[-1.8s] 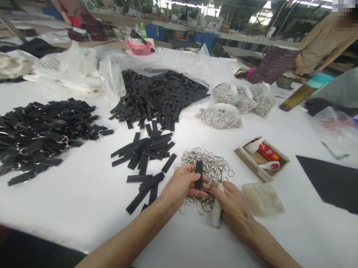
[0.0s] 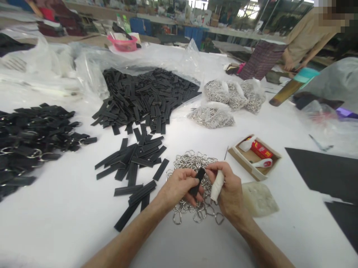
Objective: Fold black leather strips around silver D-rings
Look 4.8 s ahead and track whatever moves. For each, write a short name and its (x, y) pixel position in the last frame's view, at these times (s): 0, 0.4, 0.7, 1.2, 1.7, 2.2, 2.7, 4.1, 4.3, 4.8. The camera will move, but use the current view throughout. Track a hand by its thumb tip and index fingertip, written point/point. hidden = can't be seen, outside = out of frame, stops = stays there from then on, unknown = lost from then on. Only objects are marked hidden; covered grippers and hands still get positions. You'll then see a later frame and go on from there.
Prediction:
black leather strip: (197, 182) (197, 181) (199, 182) (199, 179) (192, 171) (194, 173) (200, 172) (201, 175) stops
silver D-ring: (206, 171) (202, 174) (203, 175) (200, 176) (192, 170) (195, 179) (202, 176) (203, 178) stops
awl with white wrapped handle: (218, 185) (211, 189) (211, 192) (217, 192) (206, 195) (218, 199) (220, 182) (220, 184) stops
left hand: (202, 182)/(202, 184) (200, 181)/(201, 165) (200, 182)/(202, 161) (202, 179)/(203, 165) (195, 173)/(198, 169) (198, 172)/(197, 179) (208, 179)/(212, 179) (204, 175)/(206, 184) stops
right hand: (210, 172)/(209, 171) (205, 181)/(203, 182) (209, 181)/(204, 182) (209, 180)/(208, 180) (203, 184)/(196, 188) (204, 183)/(204, 181) (207, 175)/(213, 174) stops

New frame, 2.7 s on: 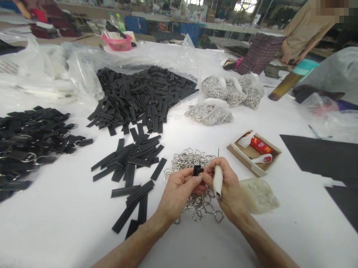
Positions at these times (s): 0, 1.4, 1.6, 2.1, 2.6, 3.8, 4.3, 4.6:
left hand: (206, 177)/(210, 177) (202, 173)/(204, 182) (202, 175)/(206, 182) (201, 176)/(204, 183) (200, 177)/(206, 180) (202, 176)/(205, 179) (200, 176)/(205, 177) (200, 175)/(201, 173)

